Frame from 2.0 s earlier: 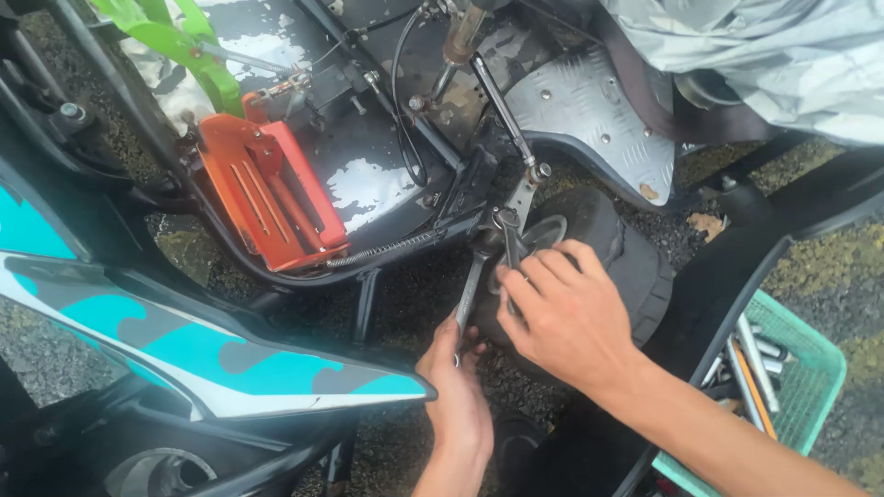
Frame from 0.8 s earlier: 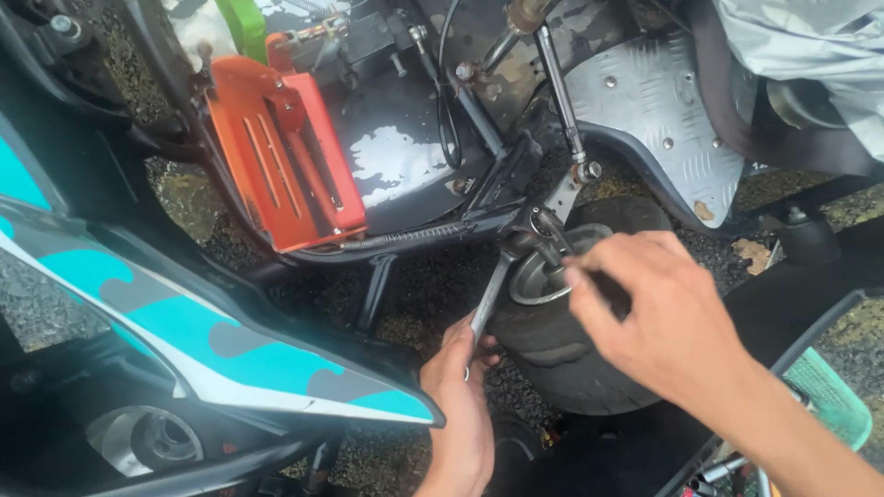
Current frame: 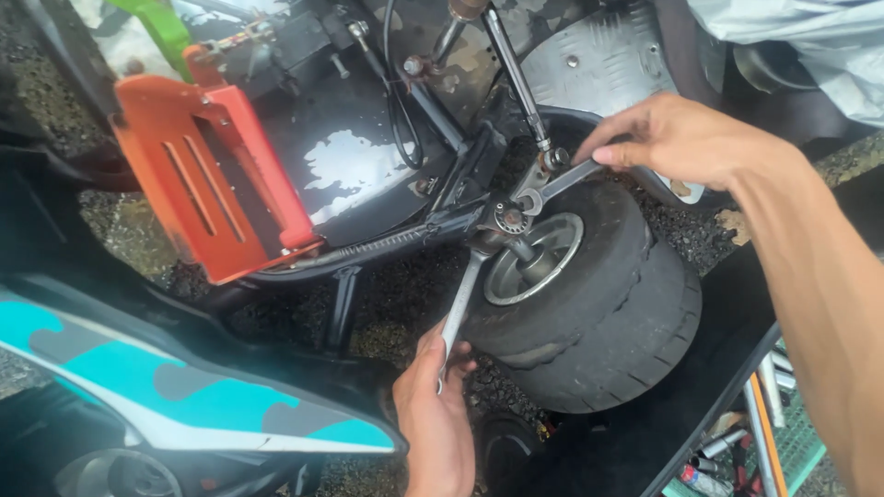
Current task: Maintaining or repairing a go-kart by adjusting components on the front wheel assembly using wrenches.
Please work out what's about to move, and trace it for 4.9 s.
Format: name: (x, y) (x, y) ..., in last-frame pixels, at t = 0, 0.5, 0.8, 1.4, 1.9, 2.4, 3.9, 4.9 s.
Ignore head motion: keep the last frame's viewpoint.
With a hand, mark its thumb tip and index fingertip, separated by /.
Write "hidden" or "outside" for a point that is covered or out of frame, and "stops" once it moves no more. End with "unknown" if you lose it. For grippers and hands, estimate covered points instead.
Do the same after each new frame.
silver combination wrench: (457, 312) (465, 309) (464, 307) (460, 303) (463, 306) (461, 310) (456, 337) (456, 327)
darker steel combination wrench: (577, 174) (546, 169) (543, 164) (534, 175) (523, 162) (485, 127) hidden (537, 262)
left hand: (434, 342)/(455, 318) (439, 340)/(459, 318) (439, 339)/(459, 316) (434, 337)/(455, 316) (437, 343)/(456, 321) (441, 345)/(460, 320) stops
right hand: (596, 161)/(580, 163) (548, 154)/(534, 155) (538, 150)/(536, 114) (528, 162)/(584, 133) (517, 146)/(565, 93) (488, 145)/(512, 84) (393, 266)/(424, 257) (582, 306)/(562, 234)

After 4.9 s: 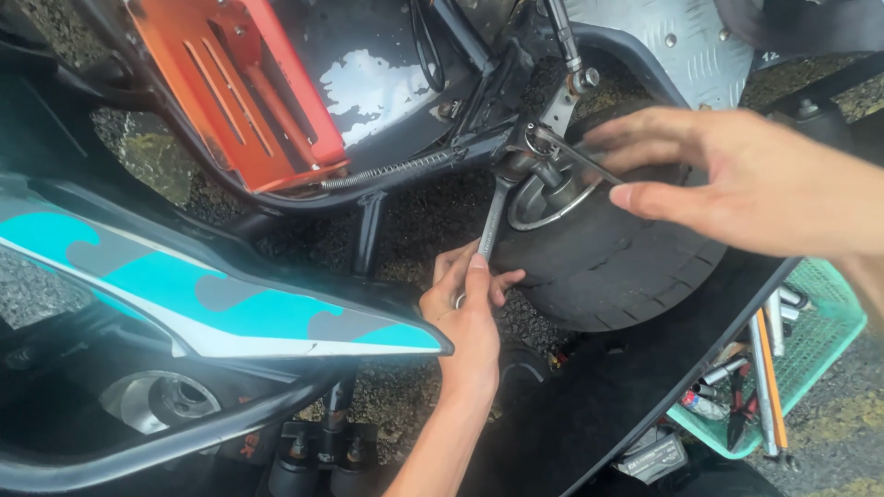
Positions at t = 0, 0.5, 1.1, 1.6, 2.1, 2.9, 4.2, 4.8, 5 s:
silver combination wrench: (489, 235) (486, 231) (491, 217) (456, 214) (461, 215) (445, 217) (481, 214) (477, 215) (472, 211)
darker steel combination wrench: (580, 157) (600, 157) (626, 226) (652, 294) (670, 407) stops
left hand: (479, 255)/(492, 236) (475, 255)/(488, 235) (472, 247)/(489, 241) (438, 215)/(460, 208) (451, 211)/(465, 204) (438, 215)/(449, 204) (475, 214)/(483, 205) (471, 215)/(479, 207) (465, 212)/(472, 206)
right hand: (622, 203)/(602, 136) (648, 195)/(615, 154) (604, 193)/(624, 198) (712, 353)/(685, 316) (719, 399)/(720, 393) (732, 349)/(738, 335) (778, 339)/(777, 319) (713, 336)/(731, 314) (747, 333)/(767, 315)

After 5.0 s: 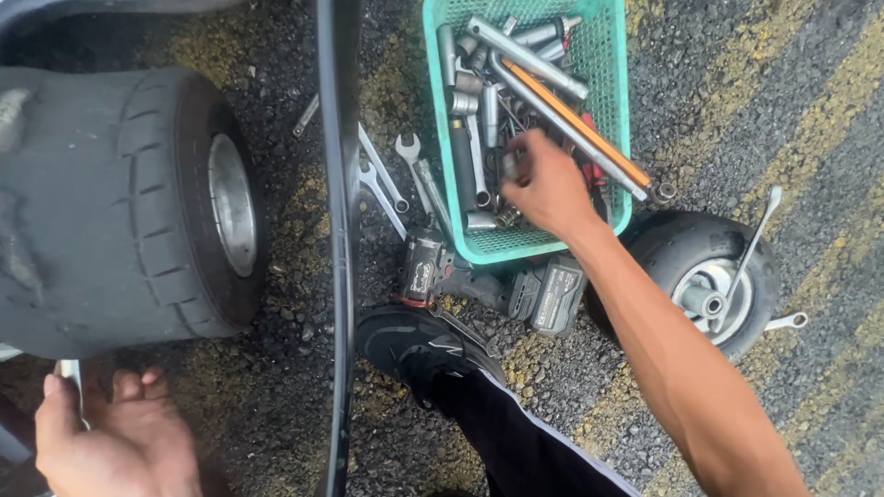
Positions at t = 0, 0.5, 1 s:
left hand: (45, 392)/(69, 368) (38, 395)/(60, 363) (30, 390)/(56, 353)
right hand: (507, 184)/(513, 150) (522, 233)/(510, 200) (643, 98)/(652, 81)

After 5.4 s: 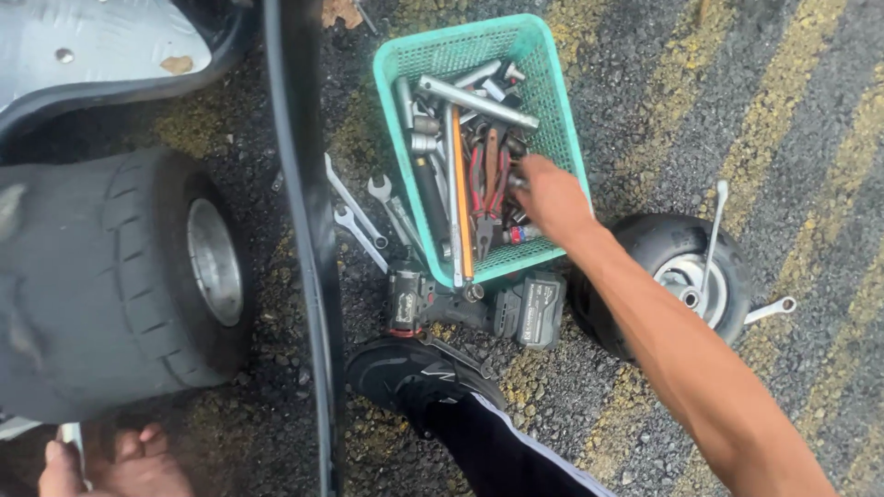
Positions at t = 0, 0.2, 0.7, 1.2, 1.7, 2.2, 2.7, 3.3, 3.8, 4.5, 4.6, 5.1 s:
silver combination wrench: (70, 438) (58, 444) (58, 445) (58, 445) (49, 444) (52, 440) (58, 437) (56, 443) (68, 433) stops
chrome deep socket: (518, 181) (530, 193) (520, 195) (518, 202) (497, 227) (468, 228) (467, 225) (472, 229) (481, 144) (468, 137) stops
chrome deep socket: hidden hidden hidden hidden hidden hidden hidden hidden hidden (520, 199) (512, 202) (501, 210)
left hand: (57, 459)/(71, 431) (45, 457)/(54, 417) (39, 460)/(56, 425) (40, 463)/(59, 426) (23, 465)/(49, 431) (28, 462)/(57, 429) (32, 458)/(58, 423) (31, 463)/(59, 428) (44, 455)/(66, 420) stops
right hand: (517, 194)/(527, 176) (538, 185)/(529, 186) (539, 194)/(518, 187) (518, 199)/(505, 187) (491, 219)/(490, 209) (481, 212)/(460, 211) (478, 211)/(466, 210) (469, 218)/(464, 213) (532, 169)/(517, 160) (525, 194)/(508, 180) (517, 197)/(496, 180) (506, 202)/(491, 187)

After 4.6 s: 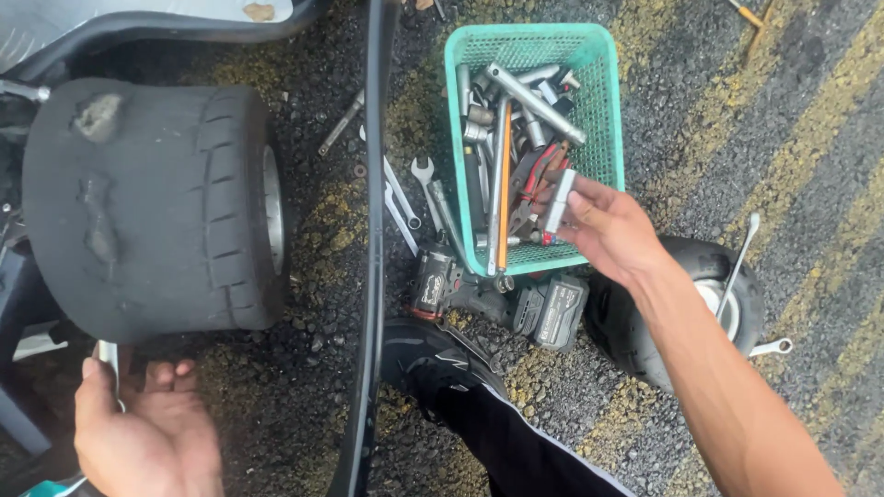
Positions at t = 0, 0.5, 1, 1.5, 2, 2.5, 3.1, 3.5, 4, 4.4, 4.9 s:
silver combination wrench: (108, 356) (110, 356) (105, 343) (100, 332) (108, 351) (125, 326) (120, 310) (151, 308) (120, 332) (105, 340) (122, 332)
chrome deep socket: (559, 200) (548, 207) (555, 148) stops
left hand: (84, 375)/(107, 345) (86, 374)/(109, 347) (82, 365)/(103, 342) (107, 371)/(122, 351) (90, 375)/(119, 345) (112, 364)/(137, 333) (116, 357)/(147, 329) (140, 351)/(164, 324) (101, 348)/(123, 326) (77, 356)/(99, 335) unknown
right hand: (569, 195)/(548, 176) (559, 199)/(542, 183) (537, 234)/(536, 224) (505, 287)/(511, 265) (474, 251)/(472, 239) (573, 31)/(575, 4) (553, 203)/(550, 186) (550, 119)/(542, 103) (627, 176)/(623, 159) (633, 188)/(630, 170) (643, 235)/(648, 221)

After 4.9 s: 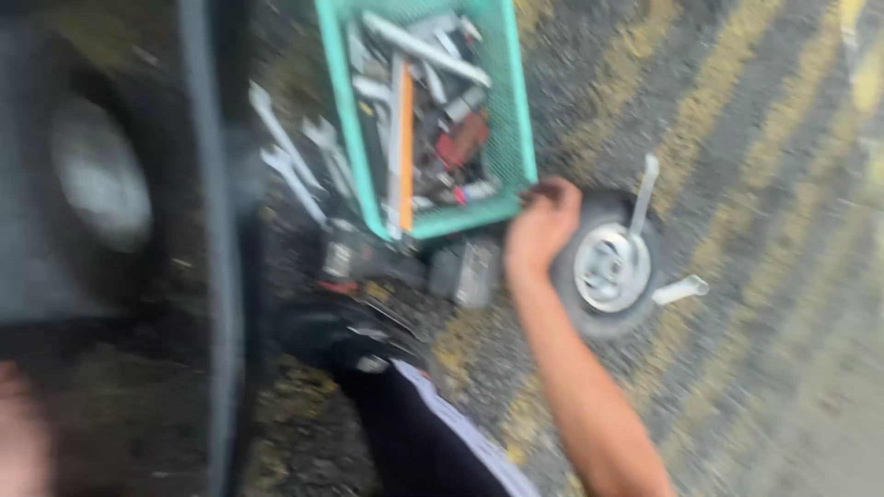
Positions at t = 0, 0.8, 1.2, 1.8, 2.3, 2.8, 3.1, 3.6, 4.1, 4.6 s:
right hand: (541, 196)/(543, 182) (435, 294)/(437, 286) (463, 287)/(457, 270) outside outside outside outside outside outside outside

